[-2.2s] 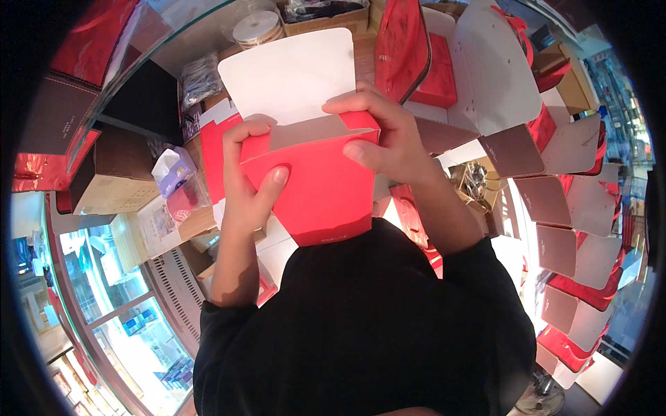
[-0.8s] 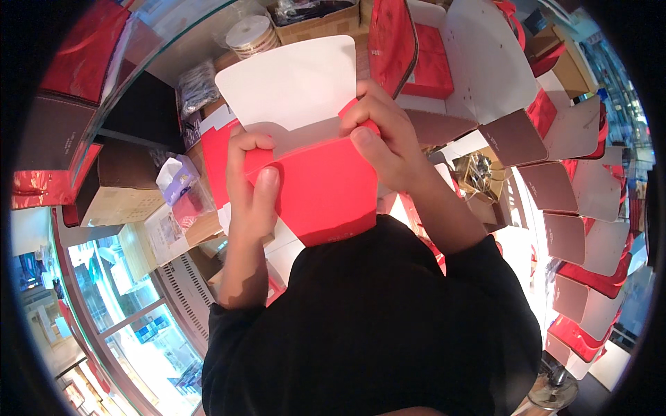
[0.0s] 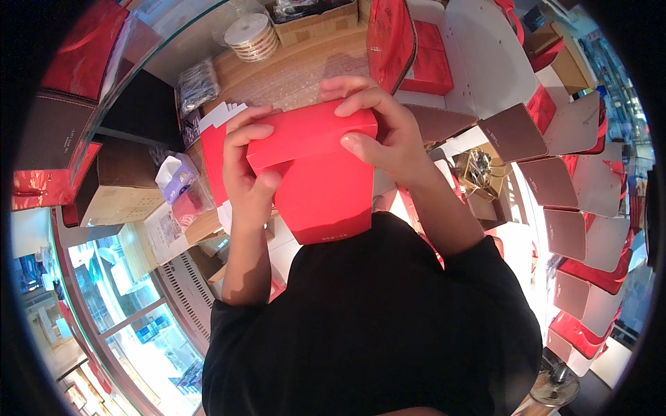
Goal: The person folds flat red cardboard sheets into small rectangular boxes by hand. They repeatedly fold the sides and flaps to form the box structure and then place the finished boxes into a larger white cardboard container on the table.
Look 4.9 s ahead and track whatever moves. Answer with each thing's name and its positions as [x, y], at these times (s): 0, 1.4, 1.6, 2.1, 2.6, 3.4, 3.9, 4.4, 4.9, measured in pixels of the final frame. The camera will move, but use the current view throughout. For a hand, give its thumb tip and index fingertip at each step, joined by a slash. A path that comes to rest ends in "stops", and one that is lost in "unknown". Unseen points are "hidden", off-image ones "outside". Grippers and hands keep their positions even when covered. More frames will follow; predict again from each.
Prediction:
small red cardboard box: [315, 168] [311, 159] [311, 160] [308, 158] [308, 159] [314, 163] [321, 152] [344, 155] [404, 145]
left hand: [279, 157]/[269, 127] [304, 147]/[280, 109] [299, 156]/[278, 113] [296, 152]/[274, 109] [302, 154]/[279, 110] [294, 132]/[286, 104] [289, 135]/[289, 118] [312, 146]/[319, 130] [381, 184]/[365, 110]
right hand: [344, 143]/[339, 114] [336, 132]/[313, 92] [349, 116]/[321, 88] [329, 123]/[306, 84] [332, 124]/[306, 92] [333, 137]/[316, 100] [349, 130]/[331, 110] [374, 151]/[358, 129] [445, 174]/[457, 118]

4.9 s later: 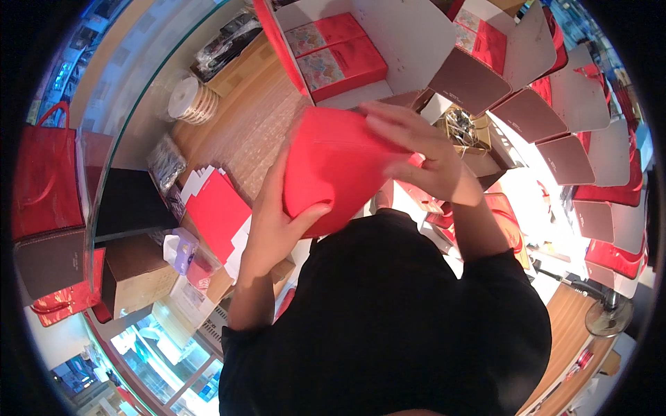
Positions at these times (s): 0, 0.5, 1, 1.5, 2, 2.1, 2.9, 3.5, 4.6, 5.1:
small red cardboard box: [335, 166] [382, 180] [439, 47] [363, 10] [344, 54] [343, 65] [351, 85] [349, 90] [351, 95] [362, 90]
large red gift carton with white interior and handles: [352, 62] [352, 62] [352, 62] [352, 62] [347, 71] [347, 71] [348, 67] [343, 68] [351, 58] [372, 54]
left hand: [332, 209]/[292, 146] [387, 206]/[375, 143] [375, 51]/outside [286, 76]/[287, 56] [259, 92]/[267, 71] [257, 93]/[265, 73] [260, 95]/[269, 79] [264, 94]/[272, 80] [267, 91]/[279, 75] [277, 73]/[280, 42]
right hand: [386, 178]/[374, 116] [411, 198]/[394, 149] [467, 79]/outside [384, 43]/outside [378, 55]/[351, 28] [373, 58]/[346, 35] [355, 103]/[344, 73] [352, 96]/[340, 88] [372, 93]/[356, 88] [357, 95]/[347, 85]

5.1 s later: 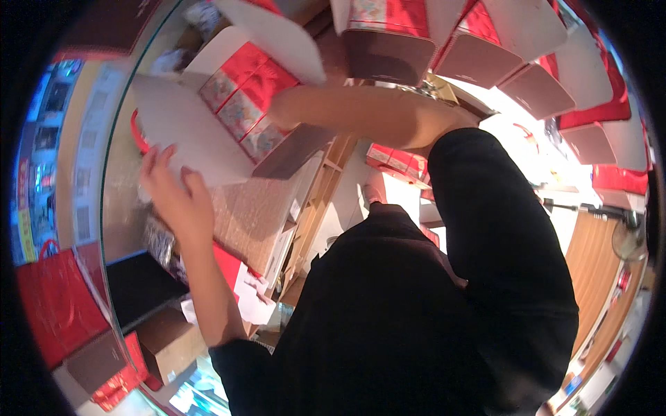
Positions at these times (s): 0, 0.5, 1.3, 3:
small red cardboard box: [273, 131] [273, 131] [368, 288] [445, 190]
large red gift carton with white interior and handles: [248, 106] [258, 106] [385, 286] [449, 172]
left hand: [179, 176]/[164, 153] [135, 143]/[147, 139] [241, 283]/[229, 236] [426, 177]/[420, 165]
right hand: [277, 131]/[266, 125] [266, 81]/[269, 56] [412, 319]/[439, 310] [486, 188]/[485, 179]

